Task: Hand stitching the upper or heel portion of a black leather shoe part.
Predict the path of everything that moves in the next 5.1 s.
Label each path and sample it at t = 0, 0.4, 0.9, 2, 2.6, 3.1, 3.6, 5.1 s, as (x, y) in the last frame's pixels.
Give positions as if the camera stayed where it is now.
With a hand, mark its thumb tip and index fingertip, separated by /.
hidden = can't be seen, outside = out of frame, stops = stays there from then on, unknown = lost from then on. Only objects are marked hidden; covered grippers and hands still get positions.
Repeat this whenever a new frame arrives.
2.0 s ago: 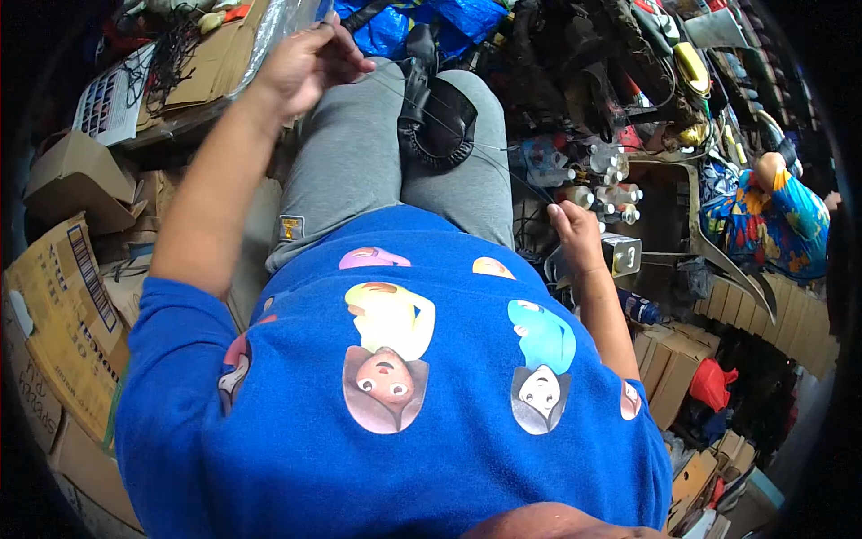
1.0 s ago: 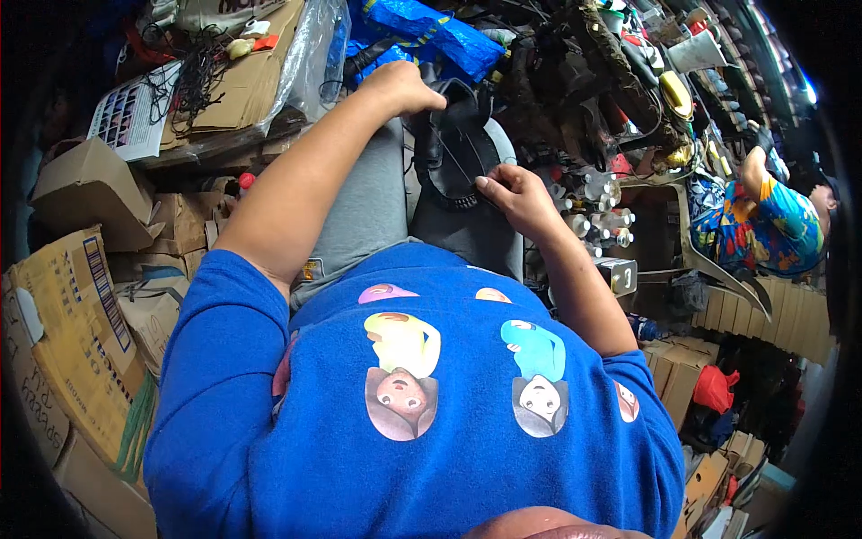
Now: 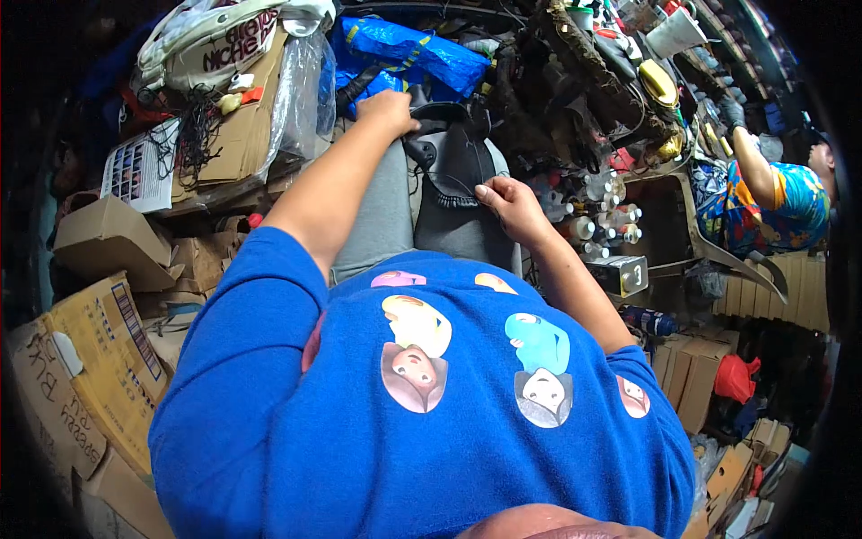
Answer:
black leather shoe upper: (454, 159) (447, 140) (445, 154) (442, 194) (447, 191) (442, 192) (439, 191) (444, 198)
black stitching thread: (474, 159) (445, 183) (394, 170) (497, 174) (497, 202) (481, 199) (476, 198) (470, 195)
left hand: (405, 130)/(402, 116) (423, 184)/(425, 173) (334, 157)/(321, 155) (458, 178)/(463, 170) (470, 187)/(472, 182) (460, 185)/(471, 184) (455, 185)/(472, 182) (449, 181)/(464, 178)
right hand: (476, 191)/(480, 198) (466, 189)/(477, 196) (473, 187)/(482, 191) (548, 162)/(549, 165) (549, 202)/(540, 191) (509, 201)/(500, 194) (495, 197)/(490, 194) (479, 202)/(477, 194)

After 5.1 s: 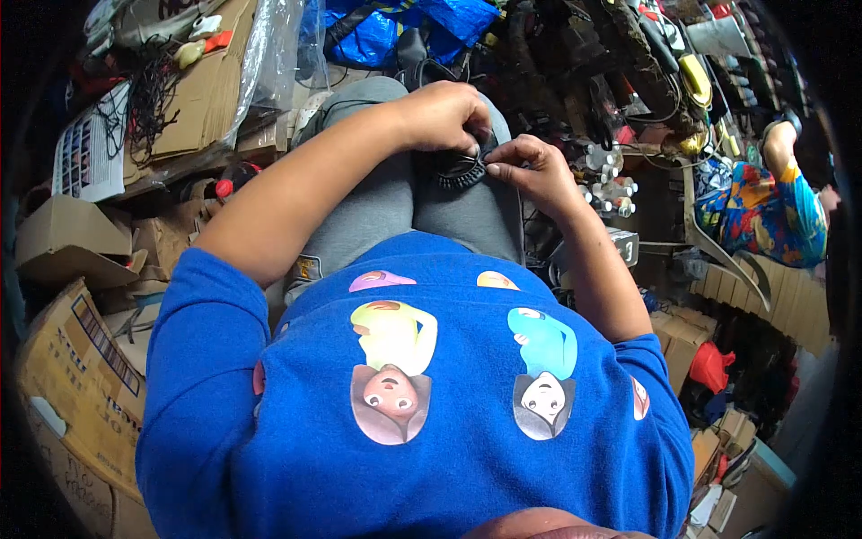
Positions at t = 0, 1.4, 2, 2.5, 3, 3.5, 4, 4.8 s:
black leather shoe upper: (453, 164) (455, 133) (453, 128) (459, 116) (462, 119) (463, 124) (447, 131) (447, 131)
black stitching thread: (481, 162) (467, 163) (463, 161) (468, 163) (483, 162) (501, 176) (492, 167) (465, 159)
left hand: (458, 145)/(477, 143) (433, 159)/(452, 152) (437, 163)/(448, 149) (459, 164)/(458, 156) (450, 155)/(452, 146) (444, 163)/(454, 158) (349, 144)/(368, 141) (128, 130)/(126, 121)
right hand: (491, 172)/(489, 161) (504, 175)/(484, 164) (494, 179)/(483, 162) (478, 167)/(478, 161) (501, 176)/(504, 173) (526, 148)/(529, 140) (544, 173)/(540, 171) (615, 237)/(613, 229)

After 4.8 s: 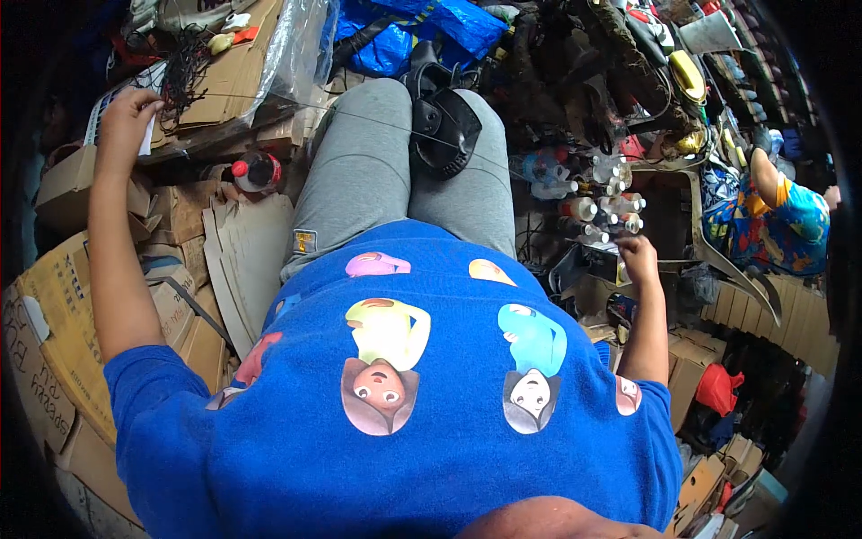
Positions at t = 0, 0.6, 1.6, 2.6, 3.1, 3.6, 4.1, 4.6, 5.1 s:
black leather shoe upper: (442, 127) (445, 155) (439, 158) (436, 134) (436, 134) (442, 158) (436, 147) stops
black stitching thread: (458, 148) (486, 155) (467, 159) (491, 166) (496, 171) (491, 173) (482, 165) (478, 163) (475, 155)
left hand: (167, 97)/(167, 90) (461, 152)/(468, 142) (456, 152)/(469, 144) (344, 33)/(342, 57) (438, 103)/(444, 98) (474, 155)/(472, 146) (466, 145)/(476, 143) stops
right hand: (617, 247)/(615, 240) (499, 158)/(491, 146) (489, 169)/(476, 164) (535, 224)/(547, 231) (551, 166)/(549, 158) (505, 186)/(522, 193) (505, 170)/(494, 156) (500, 171)/(488, 156) (495, 163)/(486, 153)

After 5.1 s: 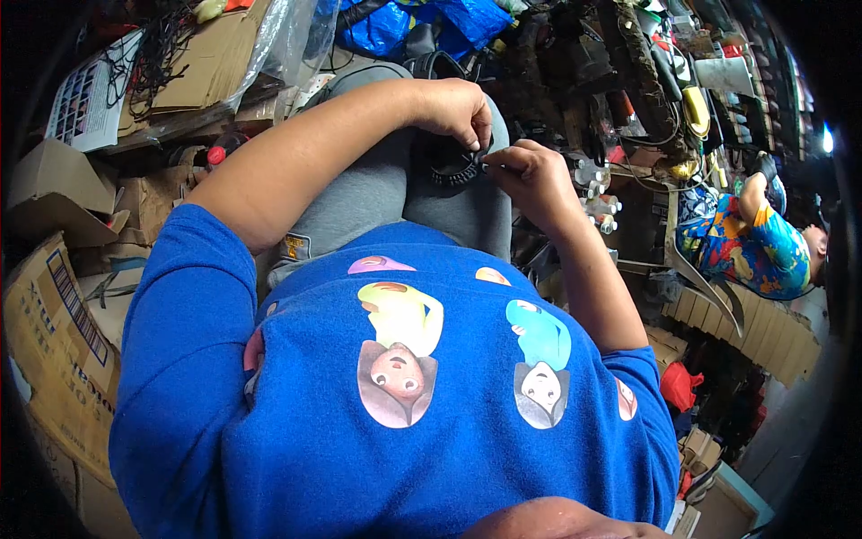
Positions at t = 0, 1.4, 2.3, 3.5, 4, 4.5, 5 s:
black leather shoe upper: (448, 156) (462, 134) (468, 132) (467, 129) (466, 132) (467, 133) (473, 123)
black stitching thread: (480, 162) (426, 132) (461, 159) (465, 159) stops
left hand: (470, 151)/(481, 149) (372, 101)/(379, 94) (423, 148)/(447, 148) (431, 155)/(451, 153) (438, 170)/(450, 156) (436, 147)/(448, 145) (452, 159)/(452, 148)
right hand: (500, 173)/(492, 162) (496, 188)/(477, 164) (500, 174)/(479, 162) (490, 179)/(476, 160) (487, 183)/(475, 165) (486, 171)/(476, 156) (478, 164)/(476, 158)

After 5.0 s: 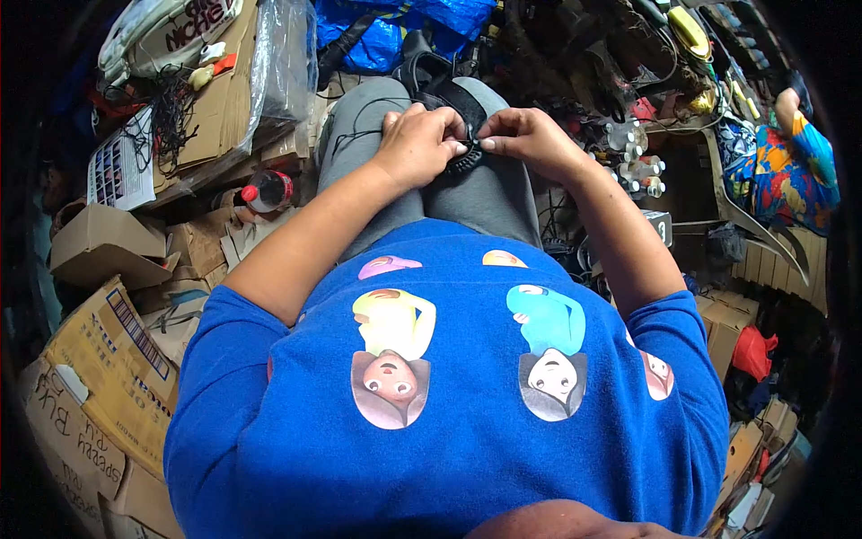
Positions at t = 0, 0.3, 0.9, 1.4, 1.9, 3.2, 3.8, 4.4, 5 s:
black leather shoe upper: (458, 108) (461, 114) (463, 108) (453, 105) (450, 119) (450, 119) (450, 119) (453, 150) (455, 156)
black stitching thread: (473, 143) (476, 141) (504, 144) (474, 144) (445, 142) (487, 144) (447, 140) (488, 147) (483, 156)
left hand: (457, 149)/(455, 138) (448, 145)/(446, 137) (454, 145)/(458, 141) (447, 150)/(455, 146) (349, 146)/(351, 141) (429, 73)/(460, 76) (94, 148)/(95, 136) (465, 141)/(468, 130) (459, 153)/(481, 147)
right hand: (484, 147)/(481, 142) (496, 144)/(504, 145) (546, 140)/(548, 138) (499, 154)/(496, 153) (515, 150)/(514, 153) (576, 86)/(555, 91) (633, 201)/(631, 189) (504, 147)/(498, 139) (506, 162)/(489, 155)

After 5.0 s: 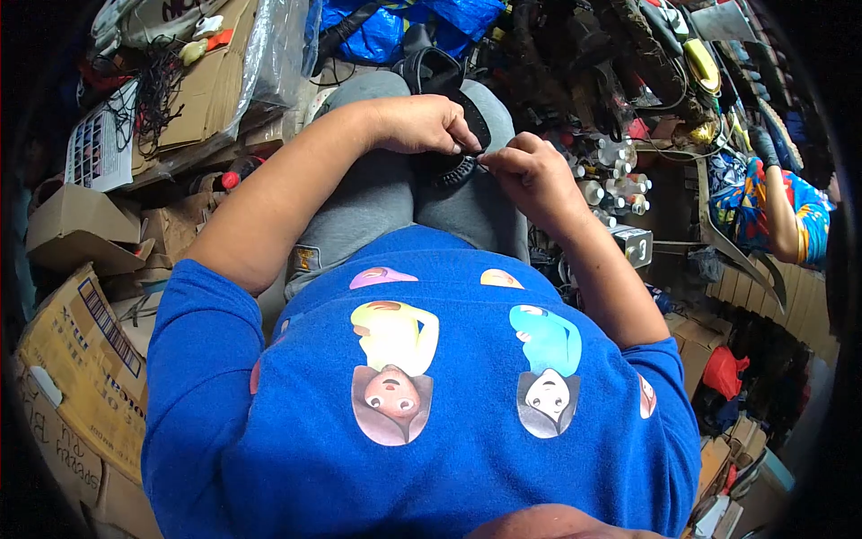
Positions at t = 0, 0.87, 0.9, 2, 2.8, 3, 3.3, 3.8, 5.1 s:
black leather shoe upper: (453, 162) (454, 124) (454, 125) (443, 127) (453, 112) (470, 118) (455, 114) (453, 118) (450, 157)
black stitching thread: (478, 163) (503, 143) (503, 143) (380, 182) (393, 181) (404, 188) (372, 99) (494, 171) (485, 161)
left hand: (456, 159)/(478, 155) (433, 159)/(435, 142) (420, 160)/(423, 143) (352, 65)/(338, 52) (414, 68)/(401, 52) (457, 127)/(451, 102) (452, 190)/(449, 170) (458, 184)/(451, 169) (465, 146)/(479, 142)
right hand: (503, 172)/(487, 163) (541, 154)/(533, 162) (576, 152)/(563, 157) (515, 132)/(512, 101) (466, 147)/(482, 162) (473, 153)/(493, 163) (478, 157)/(498, 157) (533, 181)/(553, 192) (502, 172)/(491, 157)

